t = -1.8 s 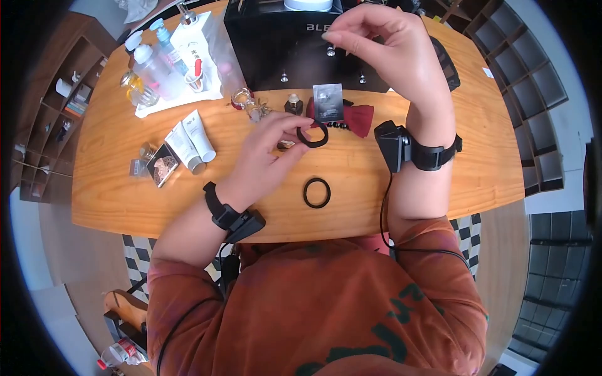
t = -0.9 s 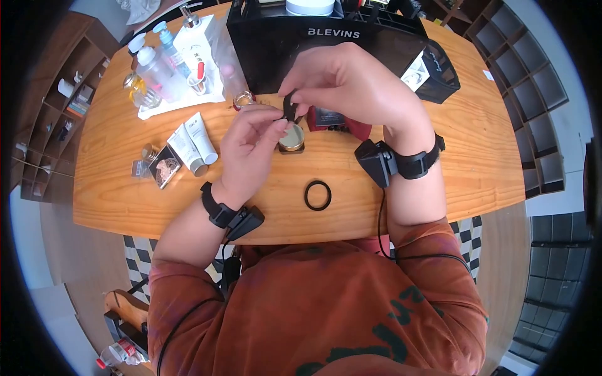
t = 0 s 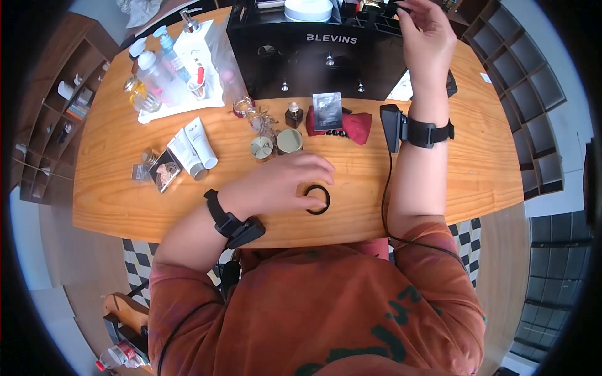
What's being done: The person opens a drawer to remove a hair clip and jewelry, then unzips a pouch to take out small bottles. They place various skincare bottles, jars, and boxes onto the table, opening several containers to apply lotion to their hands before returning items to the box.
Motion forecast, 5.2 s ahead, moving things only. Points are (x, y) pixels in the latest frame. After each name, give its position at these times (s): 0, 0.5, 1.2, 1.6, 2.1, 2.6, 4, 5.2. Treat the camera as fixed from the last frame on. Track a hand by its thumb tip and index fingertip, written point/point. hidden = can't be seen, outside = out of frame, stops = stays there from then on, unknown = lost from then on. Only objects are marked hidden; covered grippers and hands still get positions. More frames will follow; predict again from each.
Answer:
black hair tie: (394, 8) (372, 8) hidden hidden hidden hidden hidden hidden
black hair tie: (317, 199) (317, 201) (314, 163) (300, 135) (400, 9) (383, 15) stops
large white tube with gold cap: (187, 155) (187, 155) (187, 155) (187, 155) (187, 155) (187, 155) (186, 154) outside
left hand: (321, 201)/(327, 180) (315, 209)/(328, 192) (305, 154)/(302, 147) (286, 136)/(275, 123) (289, 137)/(279, 119) (290, 138)/(281, 119) (200, 172)/(187, 133) outside
right hand: (402, 10)/outside (382, 14)/outside (335, 52)/(338, 46) (305, 122)/(301, 113) (414, 13)/(419, 11) (394, 17)/(401, 16) (393, 13)/(395, 0) (388, 19)/(388, 11)

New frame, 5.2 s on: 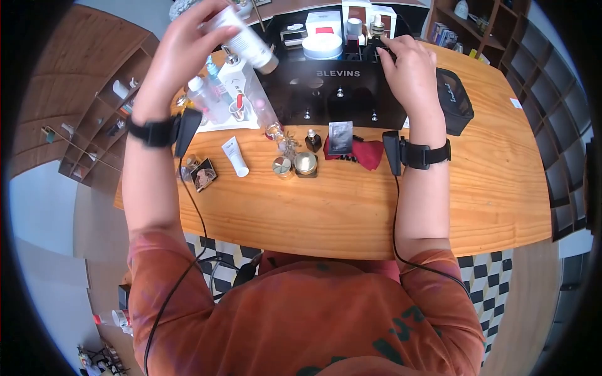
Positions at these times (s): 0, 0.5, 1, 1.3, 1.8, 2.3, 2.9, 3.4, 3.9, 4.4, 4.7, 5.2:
large white tube with gold cap: (243, 41) (276, 27) (276, 37) stops
small white SK-II tube: (235, 157) (235, 157) (235, 157) (235, 157) (226, 129) (281, 35) (294, 42) (286, 35) stops
black patterned makeup compact: (203, 175) (203, 175) (203, 175) (203, 175) (203, 175) (203, 175) (203, 175) (203, 175) (209, 175) (261, 67) (326, 34) (324, 35)
left hand: (231, 30)/(230, 15) (276, 18)/(277, 6) (234, 24)/(226, 15) (232, 134)/(218, 122) (233, 137)/(224, 96) (287, 37)/(269, 17) (298, 38)/(276, 10) (207, 96)/(199, 68) (213, 189)/(209, 167) (266, 82)/(269, 34) (322, 46)/(330, 33) (331, 41)/(331, 30)
right hand: (382, 50)/(383, 43) (378, 53)/(382, 45) (393, 42)/(403, 29) (396, 34)/(406, 19) (404, 35)/(416, 19) (401, 34)/(415, 17) (404, 38)/(414, 20) (397, 34)/(409, 16) (392, 36)/(403, 17) (386, 38)/(394, 18) (396, 37)/(406, 16) (398, 36)/(408, 20)

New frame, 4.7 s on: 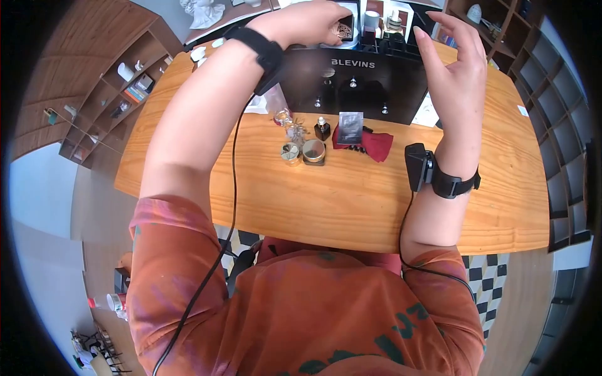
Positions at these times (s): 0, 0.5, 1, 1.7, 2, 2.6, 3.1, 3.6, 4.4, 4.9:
round jar with shiny gold lid: (291, 152) (291, 152) (291, 152) (317, 23) (342, 34) hidden hidden (288, 46) stops
dark square jar with gold lid: (314, 152) (314, 152) (314, 152) (314, 152) (314, 152) (314, 152) (314, 152) (308, 109) (294, 26) (303, 37)
small gold jar: (197, 146) (197, 146) (197, 146) (197, 146) (197, 146) (197, 146) (197, 146) (197, 146) (228, 155) (239, 159)
small clear labelled box: hidden hidden (184, 156) (184, 156) (184, 156) (184, 156) (184, 156) (184, 156) (205, 162) (219, 166)
left hand: (340, 35)/(349, 22) (350, 31)/(351, 19) (292, 165)/(301, 139) (338, 33)/(324, 17) (360, 42)/(350, 28) (296, 36)/(290, 25) (295, 42)/(285, 33) (190, 140)/(175, 129) (242, 158)/(246, 143) (258, 170)/(253, 142)
right hand: (417, 32)/(428, 13) (421, 31)/(432, 17) (404, 34)/(413, 18) (394, 36)/(405, 15) (402, 34)/(413, 17) (410, 33)/(420, 18) (377, 52)/(383, 37) (303, 166)/(306, 146) (288, 34)/(292, 14) (299, 42)/(302, 40)

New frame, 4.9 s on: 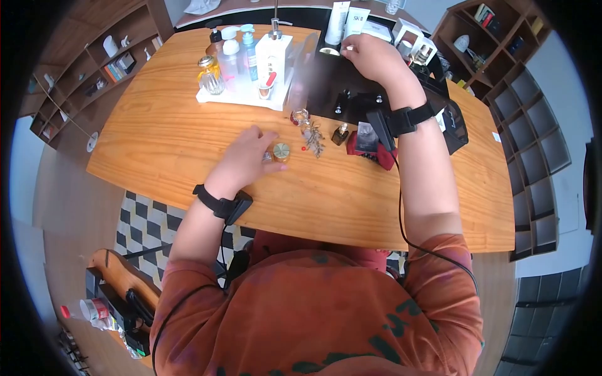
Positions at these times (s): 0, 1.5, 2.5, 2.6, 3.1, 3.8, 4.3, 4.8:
small gold jar: (280, 151) (460, 92) (472, 90) (477, 92) (486, 96) (424, 100) (361, 29) (347, 36)
small clear labelled box: (267, 156) (378, 168) (359, 43) (357, 30) hidden hidden hidden hidden
left hand: (280, 166)/(277, 137) (357, 192)/(363, 169) (349, 53)/(342, 28) (344, 35)/(342, 15) (331, 43)/(330, 41) (403, 101)/(432, 83) (366, 38)/(364, 22) (354, 49)/(346, 41)
right hand: (346, 52)/(346, 50) (463, 92)/(459, 80) (481, 91)/(466, 77) (486, 94)/(472, 78) (497, 100)/(477, 77) (419, 102)/(425, 76) (435, 91)/(436, 74) (466, 93)/(465, 80)

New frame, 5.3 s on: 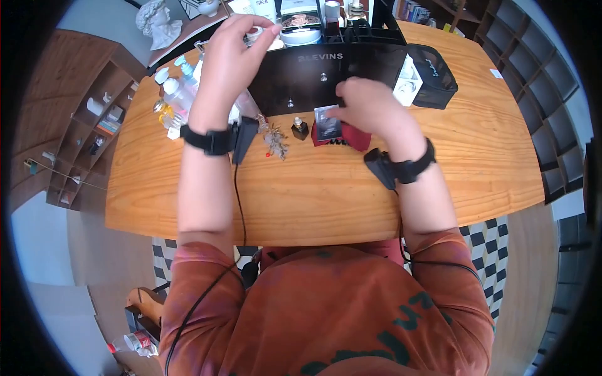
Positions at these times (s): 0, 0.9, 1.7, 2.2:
silver sample sachet: (327, 122) (317, 108) (387, 35) hidden
small dark dropper bottle: (299, 128) (304, 127) (300, 106) (293, 88)
left hand: (279, 32)/(268, 28) (298, 139)/(302, 120) (308, 117)/(303, 102) (302, 99)/(297, 81)
right hand: (337, 113)/(345, 102) (329, 105)/(329, 99) (404, 39)/(393, 29) (396, 41)/(381, 25)

